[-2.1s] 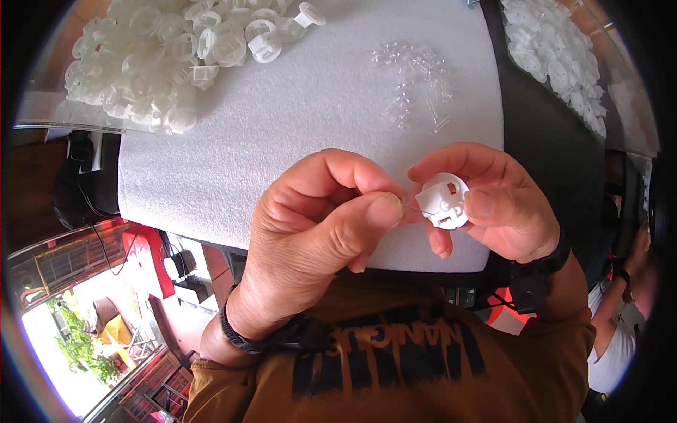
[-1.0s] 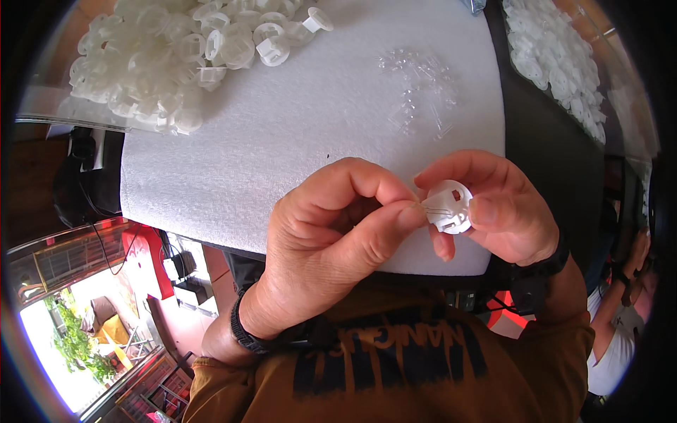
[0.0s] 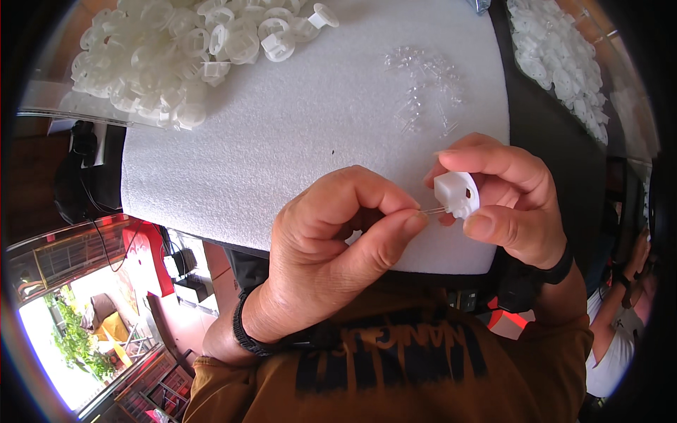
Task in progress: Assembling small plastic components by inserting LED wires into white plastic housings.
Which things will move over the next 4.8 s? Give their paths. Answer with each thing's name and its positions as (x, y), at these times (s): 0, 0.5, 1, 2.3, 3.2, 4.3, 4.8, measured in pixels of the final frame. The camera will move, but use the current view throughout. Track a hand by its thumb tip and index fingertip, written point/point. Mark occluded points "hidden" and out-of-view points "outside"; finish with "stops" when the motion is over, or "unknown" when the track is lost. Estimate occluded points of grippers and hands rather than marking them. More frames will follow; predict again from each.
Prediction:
white round plastic housing: (456, 195) (450, 199) (454, 207) (433, 221) (429, 234) hidden hidden
clear LED with wire leads: (429, 210) (426, 213) (442, 221) (414, 233) hidden hidden hidden
left hand: (413, 221)/(401, 217) (407, 226)/(398, 212) (433, 237)/(420, 218) (399, 234)/(409, 224) (416, 254)/(416, 247) (308, 194)/(311, 197) (344, 168)/(346, 154)
right hand: (479, 235)/(438, 156) (460, 244)/(439, 163) (463, 260)/(441, 168) (442, 266)/(423, 186) (467, 159)/(419, 151) (451, 179)/(418, 175) (504, 122)/(478, 111)

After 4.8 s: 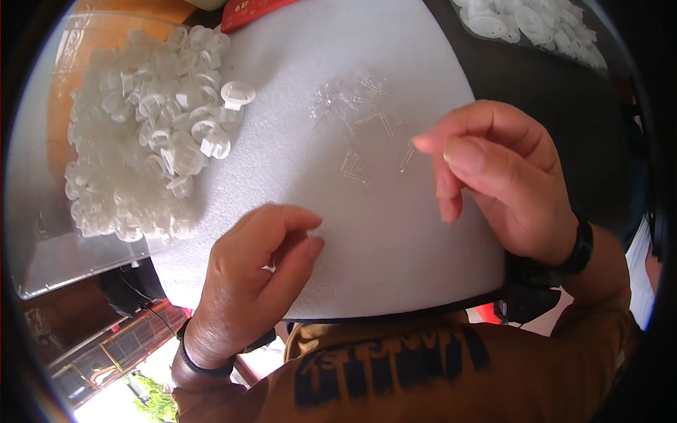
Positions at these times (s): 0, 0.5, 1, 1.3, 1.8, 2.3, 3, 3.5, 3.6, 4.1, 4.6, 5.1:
white round plastic housing: (237, 94) (237, 94) (237, 94) (237, 94) (240, 88) (242, 104) (311, 336) (336, 345) (344, 340) (355, 336) (363, 345) (363, 344)
clear LED with wire leads: hidden hidden hidden hidden (291, 322) (280, 339) (305, 362) (305, 353) (310, 356) (320, 359) (328, 371) (329, 369)
left hand: (317, 247)/(316, 231) (391, 189)/(396, 177) (397, 174)/(398, 163) (393, 193)/(394, 182) (286, 328)/(283, 325) (269, 345)/(266, 337) (288, 357)/(293, 350) (283, 350)/(292, 341) (286, 351)/(296, 340) (297, 358)/(303, 343) (312, 373)/(316, 357) (315, 373)/(319, 356)
right hand: (460, 150)/(423, 150) (492, 106)/(444, 97) (470, 117)/(428, 111) (467, 124)/(426, 117) (231, 114)/(225, 74) (245, 104)/(251, 110) (333, 358)/(299, 314) (354, 367)/(312, 309) (362, 362)/(319, 304) (365, 363)/(330, 293) (371, 364)/(337, 307) (366, 367)/(341, 309)

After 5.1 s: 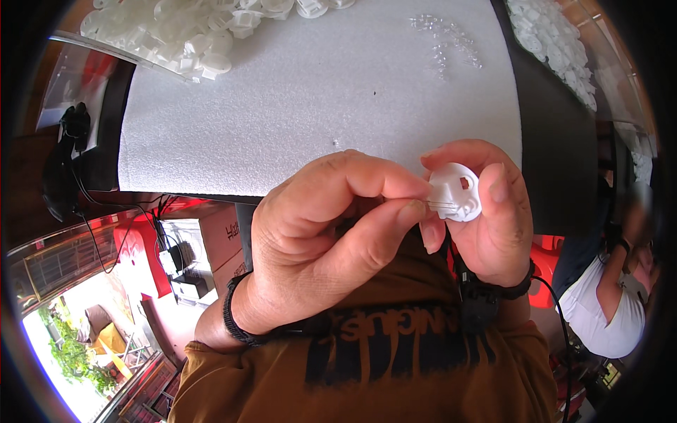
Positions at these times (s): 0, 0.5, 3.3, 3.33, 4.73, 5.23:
heap of white plastic housings: (190, 25) (190, 25) (190, 25) (190, 25) outside outside
left hand: (412, 214)/(416, 191) (403, 221)/(404, 198) (277, 40)/outside (278, 28)/outside outside outside
right hand: (508, 163)/(420, 161) (498, 209)/(444, 147) (490, 70)/(482, 22) (464, 98)/(458, 52) (456, 175)/(448, 149) unknown

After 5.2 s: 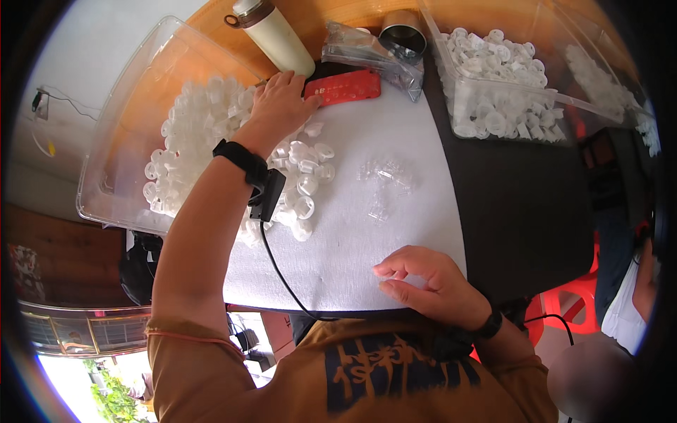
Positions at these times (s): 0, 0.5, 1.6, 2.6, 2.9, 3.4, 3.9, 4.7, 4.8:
heap of white plastic housings: (227, 153) (234, 151) (244, 175) stops
white round plastic housing: (303, 229) (303, 229) (303, 229) (363, 293) (367, 329) (427, 304) (446, 256) stops
left hand: (318, 95)/(303, 78) (314, 134)/(306, 123) (304, 249)/(297, 231) (359, 294)/(352, 286) (343, 324)/(351, 322) (356, 346)/(362, 343) (298, 292)/(325, 261) (378, 215)/(378, 212) (380, 215)/(379, 212)

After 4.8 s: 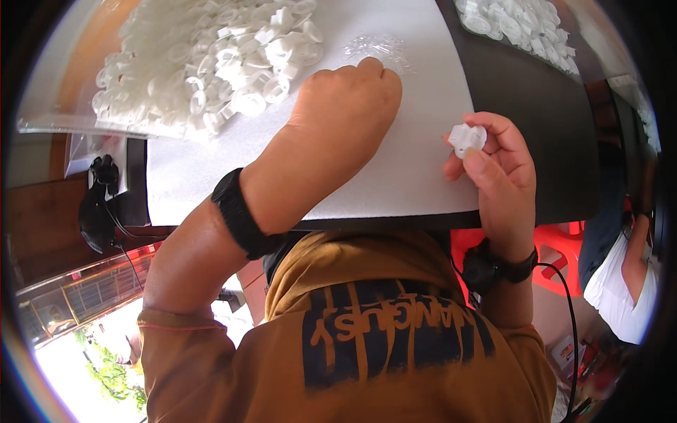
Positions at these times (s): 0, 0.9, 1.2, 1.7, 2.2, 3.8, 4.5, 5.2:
white round plastic housing: (468, 140) (385, 236) (366, 239) (356, 229) (354, 226) (359, 228) (362, 221) (365, 220)
clear LED with wire leads: hidden (319, 249) (311, 250) (332, 238) (330, 235) (337, 238) (346, 234) (349, 233)
left hand: (372, 100)/(371, 96) (301, 229)/(312, 221) (293, 244)/(297, 228) (313, 242)/(312, 226) (310, 239)/(314, 230) (317, 241)/(319, 235) (333, 249)/(325, 239) (335, 245)/(328, 235)
right hand: (470, 150)/(466, 122) (395, 262)/(372, 191) (383, 264)/(352, 197) (389, 242)/(356, 200) (385, 242)/(355, 200) (390, 262)/(373, 208) (391, 252)/(375, 199) (393, 250)/(378, 214)

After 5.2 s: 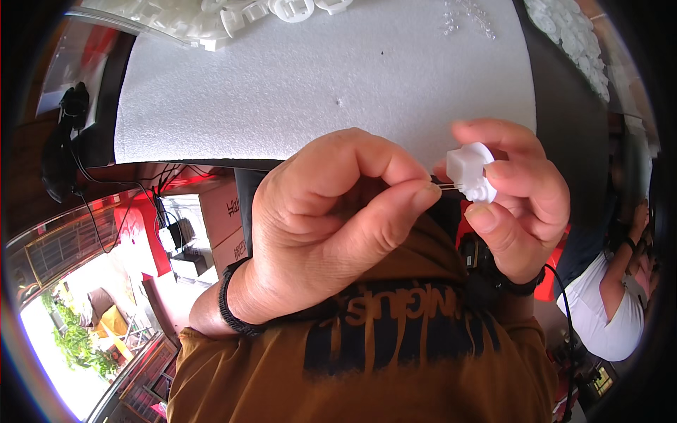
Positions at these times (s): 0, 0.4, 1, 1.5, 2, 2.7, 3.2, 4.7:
white round plastic housing: (472, 172) (474, 176) (462, 190) (455, 198) (440, 175) (458, 161) hidden hidden
clear LED with wire leads: (444, 186) (446, 194) (445, 201) (440, 209) (402, 172) hidden hidden hidden
white round plastic housing: (332, 4) (332, 4) (332, 4) (332, 4) (332, 4) (332, 4) (332, 4) (527, 12)
left hand: (421, 201)/(406, 185) (422, 206)/(408, 190) (428, 216)/(420, 199) (417, 211)/(424, 191) (391, 187)/(387, 168) (394, 195)/(384, 166) (350, 180)/(350, 149) (465, 102)/(457, 50)
right hand: (480, 219)/(493, 168) (481, 218)/(492, 173) (469, 232)/(477, 192) (456, 249)/(461, 194) (426, 213)/(461, 120) (445, 202)/(474, 118) unknown

